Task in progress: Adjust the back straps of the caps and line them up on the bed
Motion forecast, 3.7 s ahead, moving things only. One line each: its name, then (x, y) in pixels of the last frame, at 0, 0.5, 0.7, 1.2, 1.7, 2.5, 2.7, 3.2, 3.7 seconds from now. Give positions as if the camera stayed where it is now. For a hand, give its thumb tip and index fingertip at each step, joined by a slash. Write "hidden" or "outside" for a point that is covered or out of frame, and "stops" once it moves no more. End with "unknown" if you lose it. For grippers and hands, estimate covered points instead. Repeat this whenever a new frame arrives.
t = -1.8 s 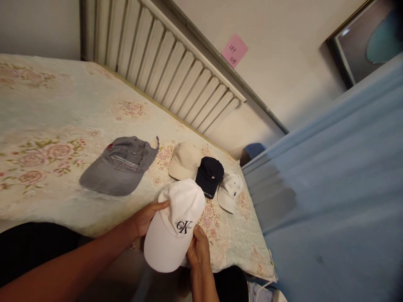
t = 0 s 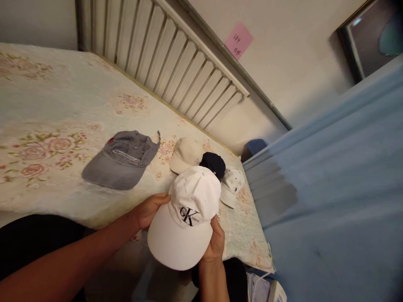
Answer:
white cap with black CK logo: (185, 216) (182, 216) (182, 215) (179, 216) (180, 216) (181, 215) (179, 215) (180, 218) (178, 221)
left hand: (174, 198)/(184, 195) (173, 196)/(182, 198) (173, 195)/(183, 201) (170, 189)/(183, 196) (166, 184)/(179, 186) (171, 188)/(187, 198) (171, 190)/(188, 201) (171, 190)/(186, 200) (167, 187)/(183, 194)
right hand: (213, 212)/(198, 205) (207, 217)/(191, 212) (208, 214)/(191, 210) (204, 212)/(189, 209) (206, 211)/(187, 208) (209, 211)/(190, 206) (208, 210)/(188, 205) (212, 208)/(193, 202) (208, 211)/(202, 206)

